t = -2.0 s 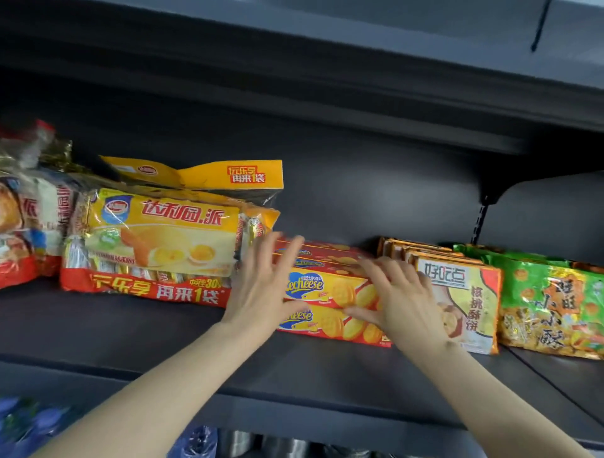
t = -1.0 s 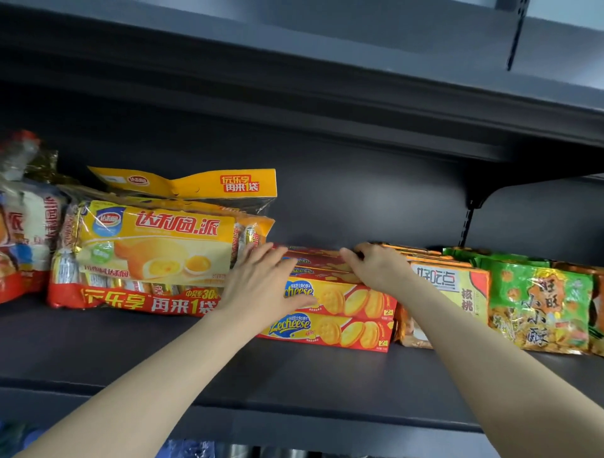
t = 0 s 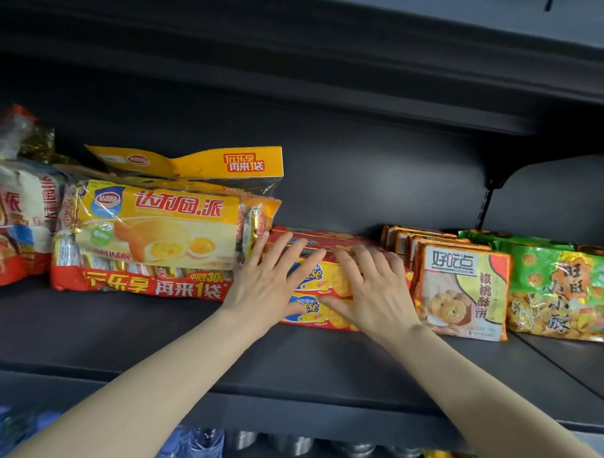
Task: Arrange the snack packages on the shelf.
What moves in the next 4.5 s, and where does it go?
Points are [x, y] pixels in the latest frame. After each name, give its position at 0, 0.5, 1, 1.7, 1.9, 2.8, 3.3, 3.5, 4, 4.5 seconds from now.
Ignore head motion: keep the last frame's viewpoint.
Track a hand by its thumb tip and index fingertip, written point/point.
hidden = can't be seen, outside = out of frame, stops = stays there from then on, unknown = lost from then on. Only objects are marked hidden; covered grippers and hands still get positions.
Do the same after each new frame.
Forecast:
yellow pie bag with header strip: [159, 238] [159, 238] [160, 229] [179, 232] [171, 234] [174, 229] [177, 227] [173, 225] [186, 223] [181, 232]
left hand: [310, 308]/[319, 241] [256, 295]/[261, 219] [121, 283]/[114, 200] [148, 277]/[155, 206] [152, 267]/[159, 205] [170, 280]/[182, 213] [174, 274]/[179, 211] [168, 279]/[176, 210] [156, 280]/[159, 214] [174, 283]/[193, 218]
right hand: [323, 293]/[345, 254] [297, 260]/[306, 231] [168, 294]/[154, 238] [179, 278]/[181, 226] [202, 188]/[207, 174] [182, 168]/[191, 155] [205, 152]/[212, 149] [191, 172]/[197, 150] [172, 257]/[182, 212] [254, 164]/[244, 139]

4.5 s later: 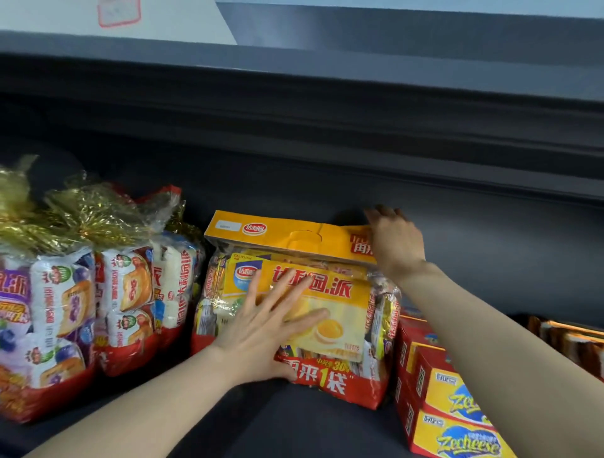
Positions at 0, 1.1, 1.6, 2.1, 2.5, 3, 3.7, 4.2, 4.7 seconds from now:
yellow pie bag with header strip: [297, 312] [288, 301] stops
purple-label pie bag with gold top: [36, 326] [36, 326] [36, 326] [39, 306] [87, 296] [47, 304] outside [12, 306] [8, 305]
left hand: [296, 378]/[321, 302] [259, 352]/[284, 291] [86, 384]/[99, 310] outside [53, 351]/[41, 250] [24, 370]/[29, 255] outside [0, 209]/outside [9, 335]/[4, 243]
right hand: [379, 241]/[368, 215] [303, 346]/[320, 289] [165, 321]/[186, 258] outside [51, 341]/[66, 265] [21, 187]/[97, 182] [47, 187]/[59, 162] [90, 197]/[91, 203] [21, 283]/[32, 228]

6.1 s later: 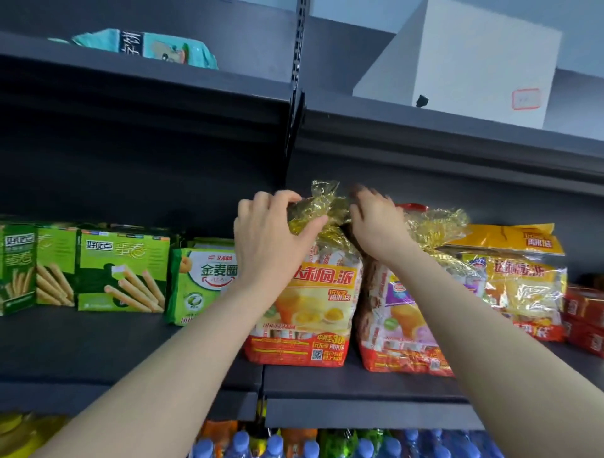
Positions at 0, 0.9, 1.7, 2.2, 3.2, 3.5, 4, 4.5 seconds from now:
purple-label pie bag with gold top: [420, 312] [420, 312] [420, 312] [438, 312] [417, 311] [417, 311] [417, 311] hidden
yellow-label pie bag with gold top: [307, 297] [309, 308] [309, 292] [313, 292] [364, 304] stops
green ring biscuit pack: [203, 285] [203, 285] [203, 285] [203, 285] [199, 285] [208, 284] [218, 279] [224, 284]
left hand: [326, 215]/[298, 198] [283, 210]/[286, 221] [314, 334]/[277, 254] [338, 344]/[345, 272] [160, 312]/[160, 254] [165, 311]/[142, 237] [149, 303]/[142, 234] [209, 304]/[193, 237]
right hand: [356, 204]/[354, 191] [333, 197]/[338, 205] [326, 301]/[329, 255] [372, 307]/[385, 264] [199, 295]/[200, 254] [184, 316]/[196, 253] [184, 308]/[194, 253] [227, 239]/[229, 237]

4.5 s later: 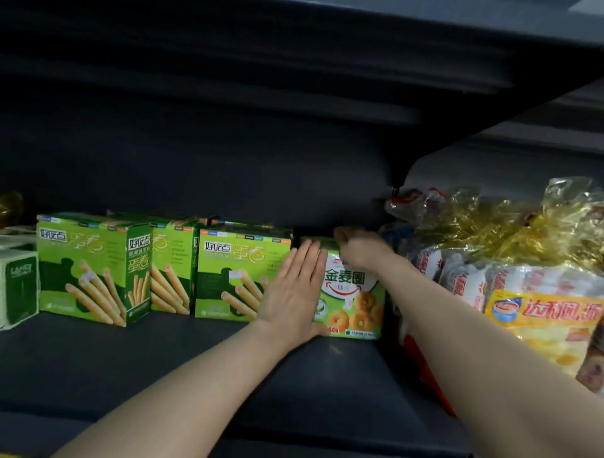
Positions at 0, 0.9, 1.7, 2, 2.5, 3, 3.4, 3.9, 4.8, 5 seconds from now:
green egg roll box: [92, 270] [92, 270] [122, 267] [140, 267] [136, 270] [159, 280] [161, 283] [156, 285] [138, 275] [137, 275]
green egg roll box: [241, 276] [246, 276] [229, 277] [237, 273] [225, 274] [216, 276] [220, 277] [228, 275] [220, 276] [230, 275]
left hand: [339, 321]/[321, 241] [282, 316]/[267, 230] [130, 304]/[93, 199] [135, 316]/[111, 218] [122, 274]/[86, 185] [135, 279]/[110, 193] [127, 180]/[119, 180] [138, 197]/[126, 185] [143, 321]/[150, 220] [146, 320]/[152, 220]
right hand: [341, 241]/[337, 237] [301, 320]/[315, 256] [210, 293]/[211, 223] [213, 300]/[218, 226] [189, 266]/[190, 215] [182, 262]/[167, 207] [207, 208]/[229, 207] [220, 224]/[246, 223] [203, 295]/[207, 240] [217, 300]/[218, 241]

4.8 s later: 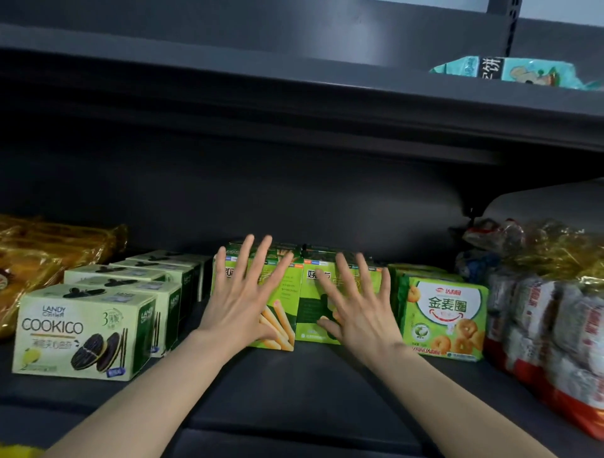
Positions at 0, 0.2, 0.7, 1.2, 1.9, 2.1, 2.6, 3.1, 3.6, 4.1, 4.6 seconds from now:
pair of pale green Cookico boxes: [85, 334] [85, 334] [85, 334] [85, 334] [121, 324] [120, 325] [114, 333] [87, 333] [87, 333] [80, 336] [48, 333]
left hand: [273, 347]/[281, 253] [274, 345]/[280, 253] [249, 313]/[260, 252] [98, 344]/[93, 264] [64, 361]/[39, 246] [74, 352]/[66, 261] [77, 298]/[96, 258] [81, 224]/[98, 218] [136, 263]/[141, 268] [86, 251]/[112, 257] [46, 322]/[75, 281]
right hand: [319, 321]/[323, 270] [322, 325]/[324, 270] [300, 276]/[308, 237] [150, 322]/[170, 271] [65, 342]/[129, 263] [67, 335]/[131, 259] [76, 268]/[141, 258] [113, 243]/[152, 241] [137, 261]/[169, 264] [89, 258]/[124, 262] [59, 313]/[125, 267]

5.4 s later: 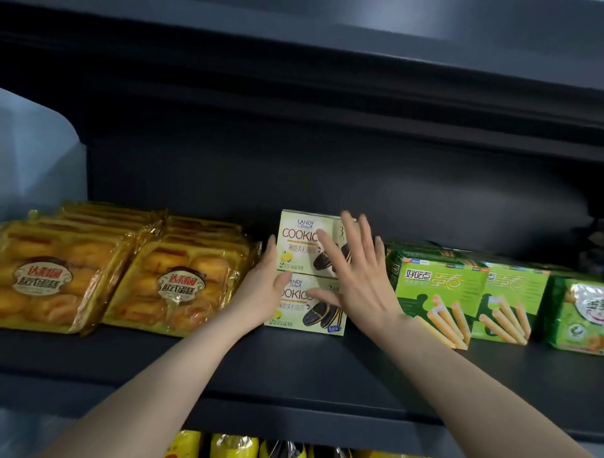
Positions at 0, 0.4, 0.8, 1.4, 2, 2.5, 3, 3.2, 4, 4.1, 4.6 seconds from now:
gold tray pack of cakes: [179, 288] [179, 288] [179, 288] [183, 280] [197, 273] [209, 273] [203, 267] stops
gold tray pack of cakes: [47, 278] [47, 278] [47, 278] [47, 278] [47, 278] [47, 278] [47, 278] [47, 278] [49, 271] [58, 268] [66, 261]
left hand: [289, 269]/[274, 228] [285, 264]/[280, 238] [262, 277]/[256, 221] [172, 315]/[174, 250] [189, 303]/[173, 226] [204, 302]/[191, 225] [204, 298]/[183, 221] [200, 298]/[187, 226] [50, 315]/[32, 226] [61, 308]/[34, 219] [61, 295]/[39, 206]
right hand: [307, 286]/[323, 230] [307, 306]/[312, 250] [291, 293]/[293, 250] [194, 309]/[192, 255] [217, 217]/[216, 216] [229, 216]/[230, 221] [203, 270]/[209, 230] [199, 270]/[208, 230] [46, 311]/[50, 249] [59, 304]/[53, 241] [121, 184]/[130, 181]

